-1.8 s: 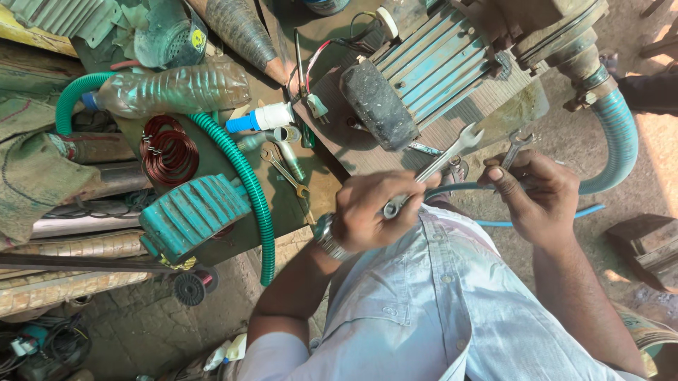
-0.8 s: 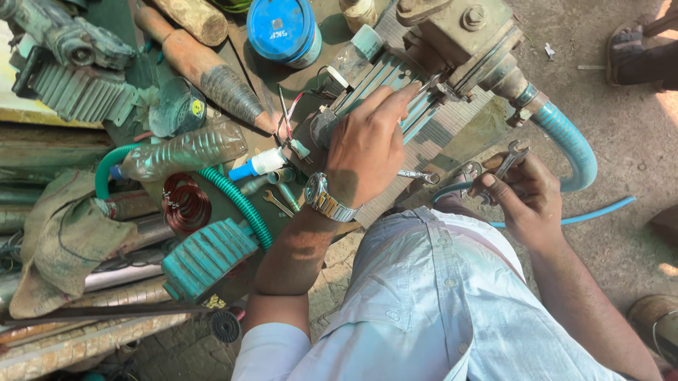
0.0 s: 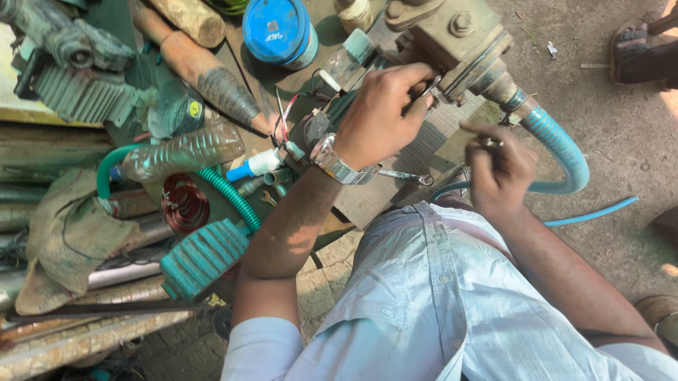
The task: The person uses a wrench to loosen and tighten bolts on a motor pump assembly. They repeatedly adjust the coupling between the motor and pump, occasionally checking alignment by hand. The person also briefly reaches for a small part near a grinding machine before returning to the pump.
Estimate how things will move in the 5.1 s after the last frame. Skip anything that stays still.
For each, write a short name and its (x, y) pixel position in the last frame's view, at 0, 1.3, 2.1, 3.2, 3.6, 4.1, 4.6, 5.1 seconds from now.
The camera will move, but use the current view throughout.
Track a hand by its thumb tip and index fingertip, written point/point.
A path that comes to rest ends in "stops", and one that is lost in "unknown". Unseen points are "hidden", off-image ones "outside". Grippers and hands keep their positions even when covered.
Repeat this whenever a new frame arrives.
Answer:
long silver combination wrench: (426, 92) (398, 100) (420, 91) (398, 101) (392, 109) stops
short open-ended wrench: (489, 143) (425, 123) (446, 126) (429, 126) (426, 127) (428, 124) (425, 129) (426, 130)
left hand: (431, 94)/(432, 74) (403, 105)/(411, 84) (420, 96)/(429, 73) (405, 107)/(413, 87) (407, 112)/(412, 89) (403, 112)/(407, 83) (401, 111)/(406, 86) (402, 111)/(409, 90)
right hand: (474, 138)/(471, 124) (453, 102)/(430, 130) (470, 103)/(451, 114) (446, 106)/(435, 120) (450, 105)/(430, 116) (446, 107)/(431, 114) stops

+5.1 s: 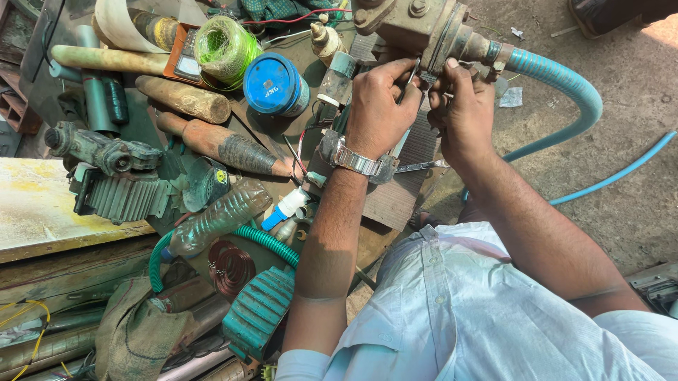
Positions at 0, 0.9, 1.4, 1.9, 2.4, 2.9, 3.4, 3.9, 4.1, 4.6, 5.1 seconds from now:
long silver combination wrench: (407, 85) (407, 84) (423, 70) (438, 57) (427, 69) (420, 76) (422, 73) stops
short open-ended wrench: (445, 93) (454, 101) (457, 95) (459, 89) (462, 83) (461, 121) (464, 91) (451, 88) (445, 87) (454, 86) (450, 106)
left hand: (417, 80)/(417, 62) (416, 83)/(415, 64) (429, 74)/(429, 50) (445, 57)/(442, 38) (434, 69)/(432, 48) (430, 75)/(427, 58) (433, 74)/(429, 58) (432, 75)/(428, 59) (431, 75)/(429, 58) (431, 73)/(427, 52) (428, 73)/(427, 52)
right hand: (453, 65)/(443, 81) (451, 107)/(428, 97) (463, 86)/(462, 81) (471, 85)/(465, 70) (461, 91)/(458, 85) (477, 147)/(449, 114) (467, 107)/(462, 90) (456, 82)/(457, 74) (440, 97)/(437, 106) (454, 88)/(458, 92) (451, 98)/(445, 117)

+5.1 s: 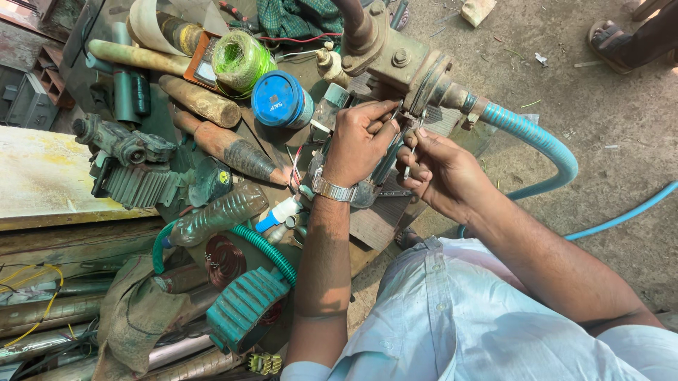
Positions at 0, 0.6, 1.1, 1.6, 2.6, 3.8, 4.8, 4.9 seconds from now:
short open-ended wrench: (413, 150) (410, 151) (407, 152) hidden hidden (400, 181) (421, 123) (426, 124)
right hand: (414, 144)/(407, 159) (426, 129)/(432, 125) (407, 143)/(403, 160) (427, 128)/(435, 129) (432, 128)/(436, 125) (402, 166)/(398, 183) (422, 128)/(431, 124) (424, 132)/(431, 120)

